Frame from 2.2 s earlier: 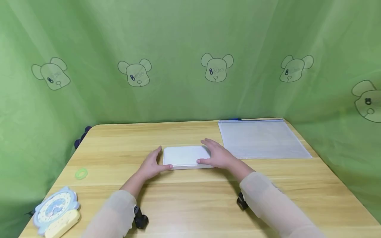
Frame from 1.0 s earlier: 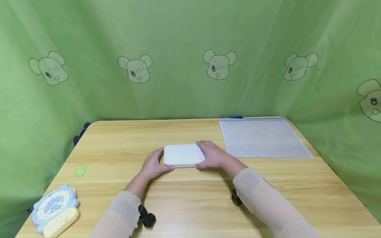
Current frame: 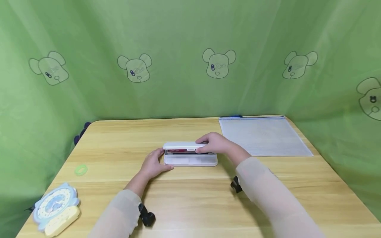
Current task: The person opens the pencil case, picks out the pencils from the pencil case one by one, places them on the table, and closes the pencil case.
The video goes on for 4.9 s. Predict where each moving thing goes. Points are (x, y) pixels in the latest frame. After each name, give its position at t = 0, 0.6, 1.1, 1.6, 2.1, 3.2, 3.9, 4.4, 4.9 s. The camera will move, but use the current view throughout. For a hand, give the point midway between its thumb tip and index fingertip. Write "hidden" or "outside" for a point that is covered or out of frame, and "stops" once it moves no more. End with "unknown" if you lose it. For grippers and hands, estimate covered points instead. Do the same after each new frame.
white pencil case: (190, 155) (191, 150) (191, 145) stops
dark blue pencil: hidden hidden hidden hidden hidden (189, 146) (190, 146) (205, 144) (245, 161)
right hand: (205, 147) (221, 129) (223, 124) (222, 127) (224, 127) (215, 147) (214, 148) (231, 147) (269, 165)

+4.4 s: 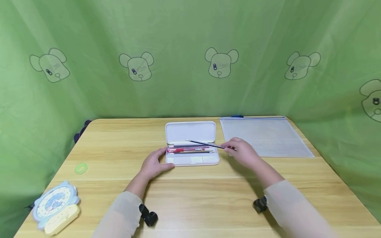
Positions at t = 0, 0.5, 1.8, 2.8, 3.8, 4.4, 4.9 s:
dark blue pencil: (210, 145) (249, 162) (253, 170) stops
tan pencil: (193, 152) (193, 152) (193, 152) (193, 151) (193, 151) (197, 147) (220, 151)
right hand: (233, 147) (270, 166) (243, 148) (215, 151) (216, 151) (221, 147) (244, 153)

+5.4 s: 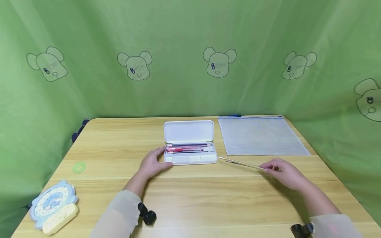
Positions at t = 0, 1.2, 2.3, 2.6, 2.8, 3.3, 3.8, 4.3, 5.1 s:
tan pencil: (245, 165) (268, 176) stops
black pencil: (190, 152) (190, 152) (190, 152) (190, 152) (190, 152) (192, 151) (203, 146) (235, 161) (253, 177)
right hand: (270, 168) (269, 163) (214, 151) (214, 152) (214, 151) (216, 149) (230, 148) (259, 164) (278, 182)

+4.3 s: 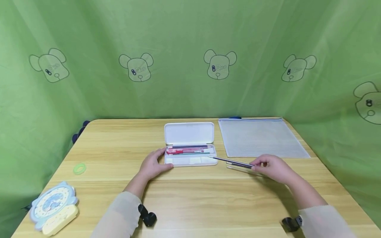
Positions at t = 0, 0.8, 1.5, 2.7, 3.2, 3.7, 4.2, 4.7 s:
black pencil: (235, 163) (253, 178) stops
teal pencil: (191, 153) (191, 153) (191, 153) (191, 153) (192, 154) (192, 153) (196, 149) (215, 153)
right hand: (259, 166) (278, 183) (278, 181) (214, 151) (214, 152) (215, 151) (218, 149) (240, 157)

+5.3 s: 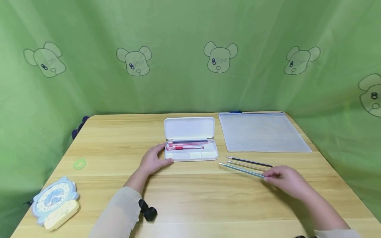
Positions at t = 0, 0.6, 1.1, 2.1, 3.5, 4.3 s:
teal pencil: (246, 171) (254, 178) (255, 179) (251, 179) stops
right hand: (270, 177) (278, 184) (278, 182) (218, 141) (213, 144) (220, 142)

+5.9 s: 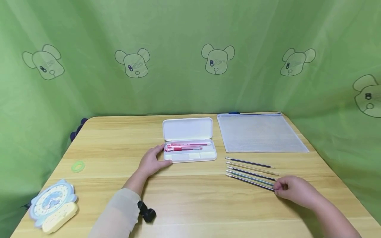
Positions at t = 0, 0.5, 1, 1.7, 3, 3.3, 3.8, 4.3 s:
pink pencil: (190, 145) (190, 145) (190, 145) (190, 145) (224, 152) (238, 168) (249, 183) (250, 189)
right hand: (282, 191) (269, 172) (227, 145) (213, 144) (249, 157) (264, 175) (278, 191) (278, 196)

